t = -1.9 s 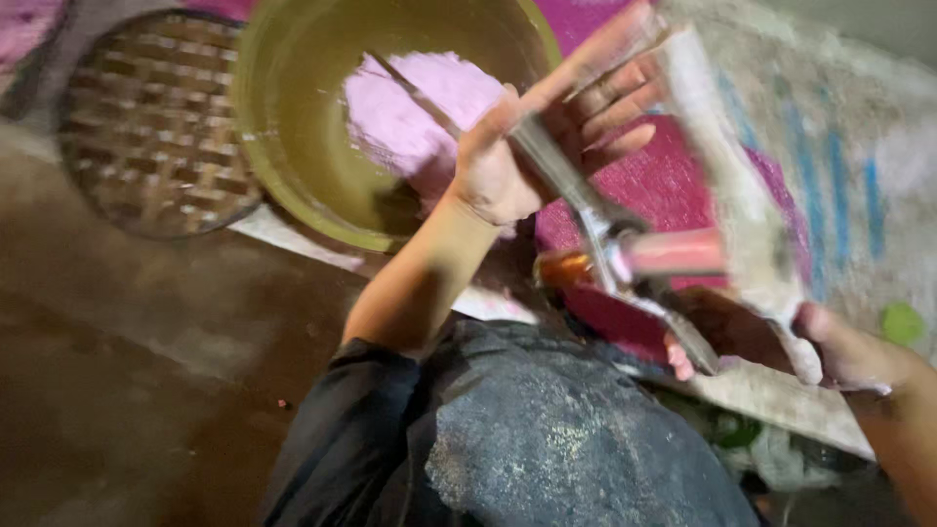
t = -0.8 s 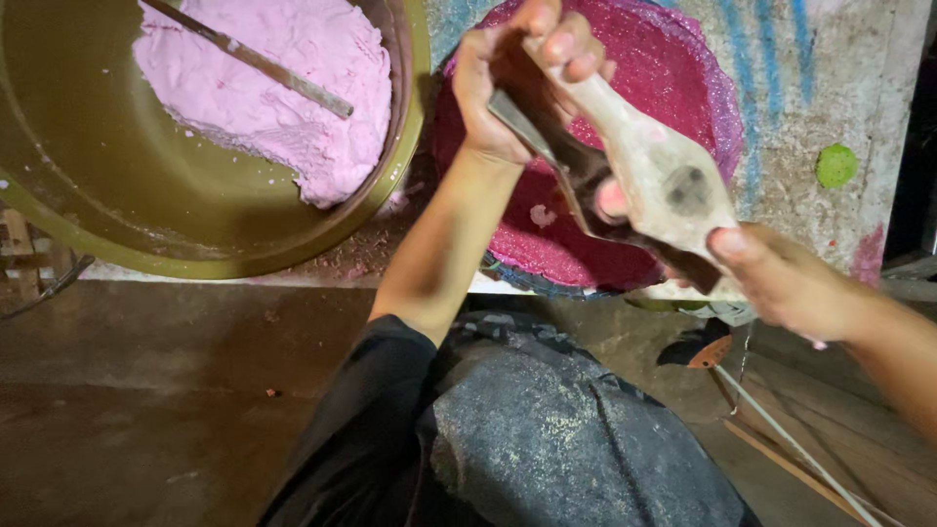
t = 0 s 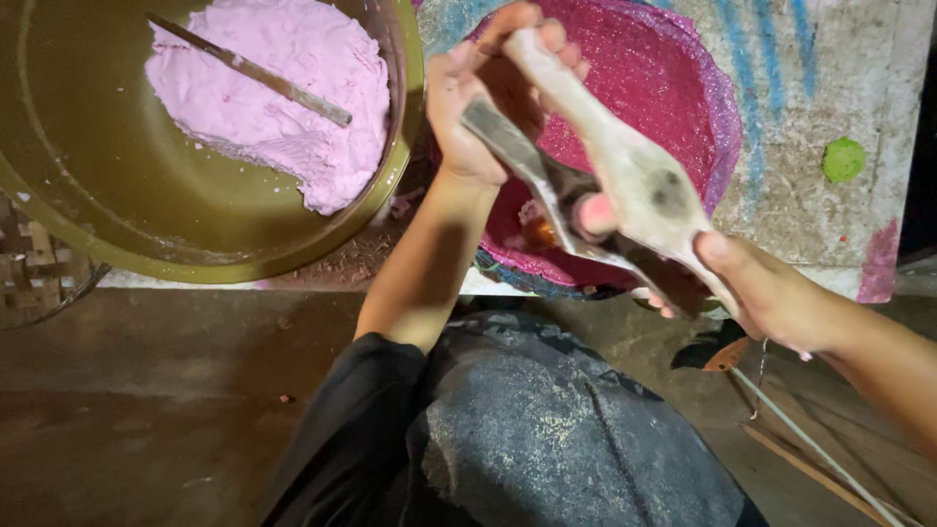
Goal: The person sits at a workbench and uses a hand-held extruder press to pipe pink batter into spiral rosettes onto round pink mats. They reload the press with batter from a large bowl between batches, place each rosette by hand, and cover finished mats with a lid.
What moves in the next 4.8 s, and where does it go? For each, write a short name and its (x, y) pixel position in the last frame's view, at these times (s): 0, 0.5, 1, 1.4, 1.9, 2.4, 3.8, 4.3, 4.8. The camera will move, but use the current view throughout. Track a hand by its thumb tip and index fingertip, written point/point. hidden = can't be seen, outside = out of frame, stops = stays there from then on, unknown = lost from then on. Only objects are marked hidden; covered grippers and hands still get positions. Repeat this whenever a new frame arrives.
wooden hand extruder press: (615, 205) (655, 191) (721, 185) (772, 204) (765, 214) (768, 215) (680, 171) (618, 196) (625, 174)
left hand: (463, 52)/(523, 39) (539, 202)/(550, 174) (544, 210)/(558, 176) (510, 172)/(489, 83) (672, 291)/(691, 278) (666, 280)/(691, 266) (394, 223)/(380, 149) (502, 104)/(519, 77) (482, 46)/(514, 58)
right hand: (711, 242)/(651, 277) (740, 242)/(657, 228) (812, 262)/(679, 230) (747, 267)/(692, 284) (711, 307)/(675, 311) (706, 282)/(677, 307) (802, 231)/(637, 217) (696, 227)/(660, 261) (696, 222)/(672, 251)

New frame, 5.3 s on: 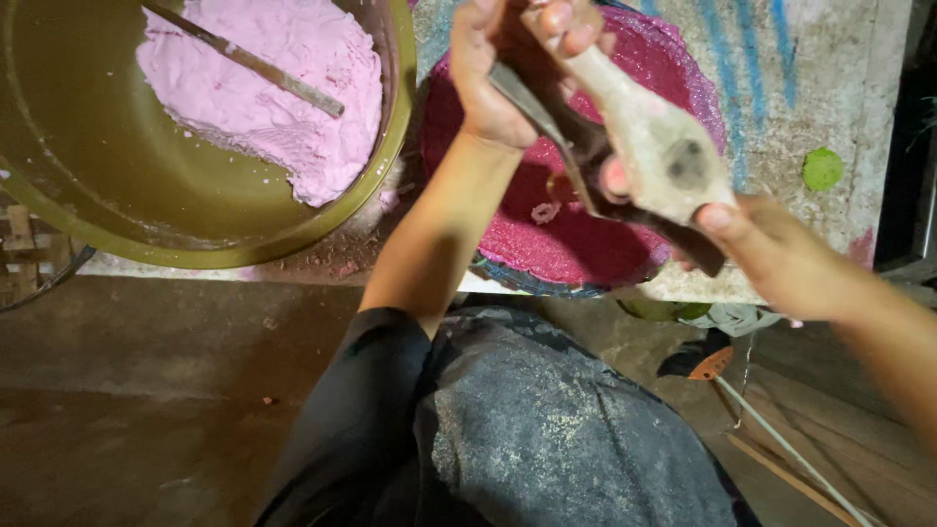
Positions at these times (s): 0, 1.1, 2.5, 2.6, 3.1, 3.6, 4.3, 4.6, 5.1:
wooden hand extruder press: (637, 161) (635, 155) (692, 183) (696, 206) (733, 278) (688, 243) (581, 202) (332, 226) (311, 233)
left hand: outside/(532, 24) outside/(538, 6) (571, 6)/(617, 34) (581, 11)/(627, 40) (648, 76)/(701, 108) (565, 223)/(592, 198) (541, 193)/(550, 156) (407, 175)/(398, 137) (370, 191)/(359, 159)
right hand: (709, 216)/(687, 259) (694, 202)/(679, 247) (757, 234)/(722, 281) (764, 255)/(718, 299) (820, 331)/(738, 346) (774, 303)/(691, 306) (663, 282)/(601, 256) (544, 259)/(572, 228) (515, 268)/(538, 256)

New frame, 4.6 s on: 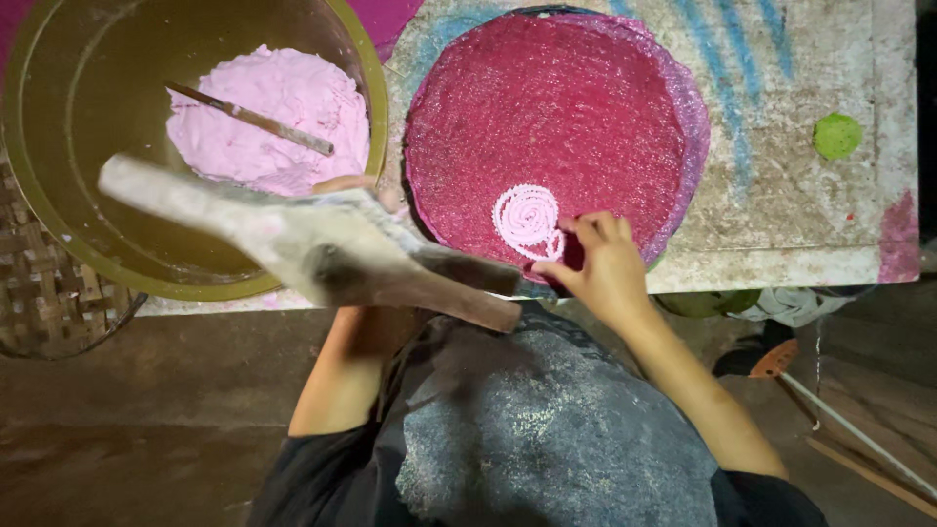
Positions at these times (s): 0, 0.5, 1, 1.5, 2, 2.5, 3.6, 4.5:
wooden hand extruder press: (329, 252) (315, 260) (314, 261) (315, 261) (319, 261) (318, 260) (193, 288) (152, 304)
left hand: (393, 197)/(381, 165) (365, 216)/(353, 189) (361, 214)/(348, 188) (361, 208)/(346, 184) (364, 211)/(350, 188) (356, 207)/(343, 187) (210, 239)/(194, 229) (176, 259)/(160, 248)
right hand: (542, 262)/(567, 228) (517, 274)/(538, 260) (521, 268)/(522, 253) (545, 255)/(543, 240) (530, 255)/(540, 244) (530, 251)/(543, 240) (324, 164)/(267, 125) (536, 256)/(560, 217)

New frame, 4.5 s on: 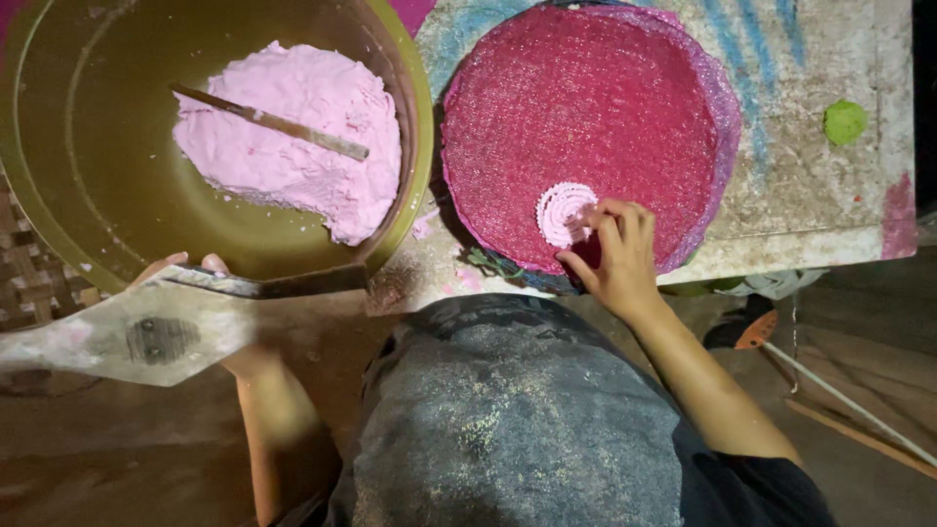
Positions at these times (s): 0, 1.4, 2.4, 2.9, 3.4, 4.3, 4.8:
wooden hand extruder press: (168, 329) (612, 158) (610, 193) (584, 162) (599, 136) (591, 154) (558, 161)
left hand: (190, 279)/(170, 268) (535, 186)/(522, 127) (446, 74)/(522, 66) (423, 67)/(469, 96) (413, 37)/(472, 68) (409, 54)/(463, 82) (374, 60)/(428, 88)
right hand: (563, 253)/(589, 213) (650, 256)/(618, 204) (679, 196)/(646, 248) (643, 176)/(653, 222) (670, 151)/(676, 191) (667, 165)/(678, 213) (634, 173)/(651, 232)

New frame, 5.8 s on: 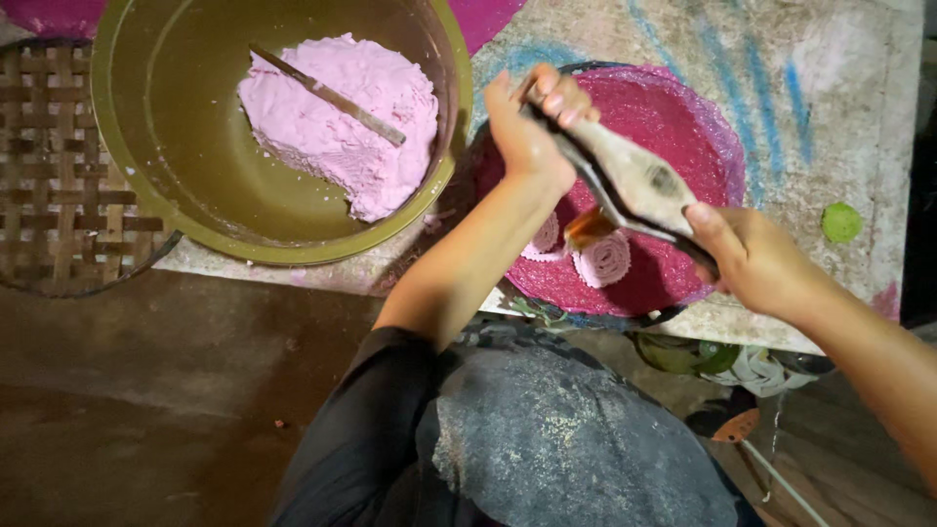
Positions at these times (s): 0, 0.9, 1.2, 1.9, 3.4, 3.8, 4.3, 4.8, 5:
wooden hand extruder press: (630, 187) (627, 151) (652, 176) (716, 215) (729, 211) (716, 203) (731, 224) (542, 225) (482, 287)
left hand: (506, 65)/(539, 95) (535, 172)/(541, 150) (514, 186)/(514, 164) (503, 198)/(529, 162) (369, 83)/(365, 66) (487, 197)/(503, 171) (504, 225)/(517, 203) (555, 257)/(595, 203) (496, 305)/(525, 266)
right hand: (692, 209)/(702, 262) (675, 189)/(656, 220) (701, 230)/(655, 247) (747, 276)/(688, 271) (758, 273)/(700, 264) (747, 267)/(693, 255) (756, 288)/(699, 278) (609, 304)/(624, 241) (560, 323)/(574, 232)

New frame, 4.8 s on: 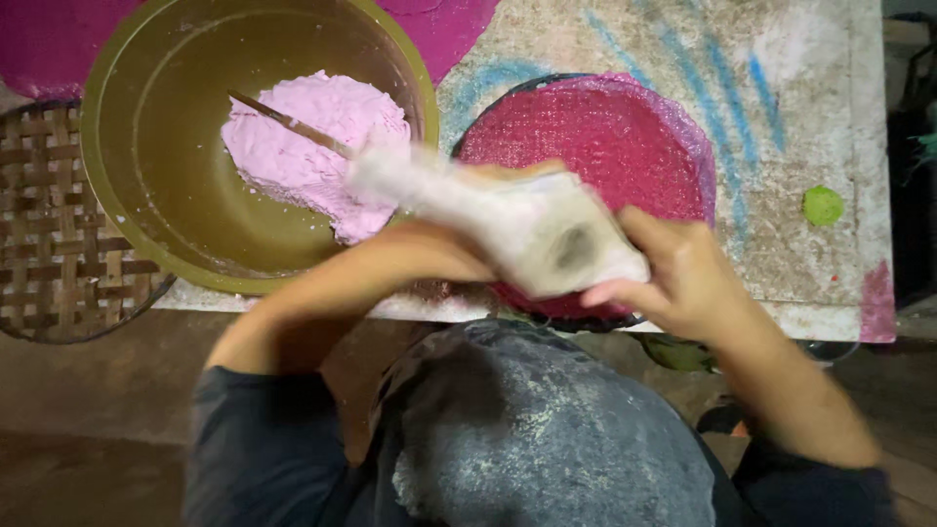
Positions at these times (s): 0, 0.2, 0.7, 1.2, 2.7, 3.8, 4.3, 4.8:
wooden hand extruder press: (527, 227) (472, 293) (371, 260) (361, 160) (256, 187) (248, 176) (322, 170) (243, 104)
thin wooden spatula: (297, 127) (297, 127) (297, 127) (297, 127) (393, 137) (442, 202) (408, 153) (338, 156)
left hand: (544, 257)/(576, 199) (487, 310)/(513, 268) (328, 249)/(345, 219) (389, 201)/(396, 193) (294, 183)/(258, 164) (293, 180)/(267, 164) (347, 176)/(338, 148) (285, 120)/(238, 74)
right hand: (603, 298)/(612, 234) (553, 322)/(558, 229) (509, 301)/(527, 276) (441, 139)/(399, 64) (419, 125)/(432, 127) (491, 193)/(467, 190) (390, 176)/(366, 159) (380, 178)/(348, 134)

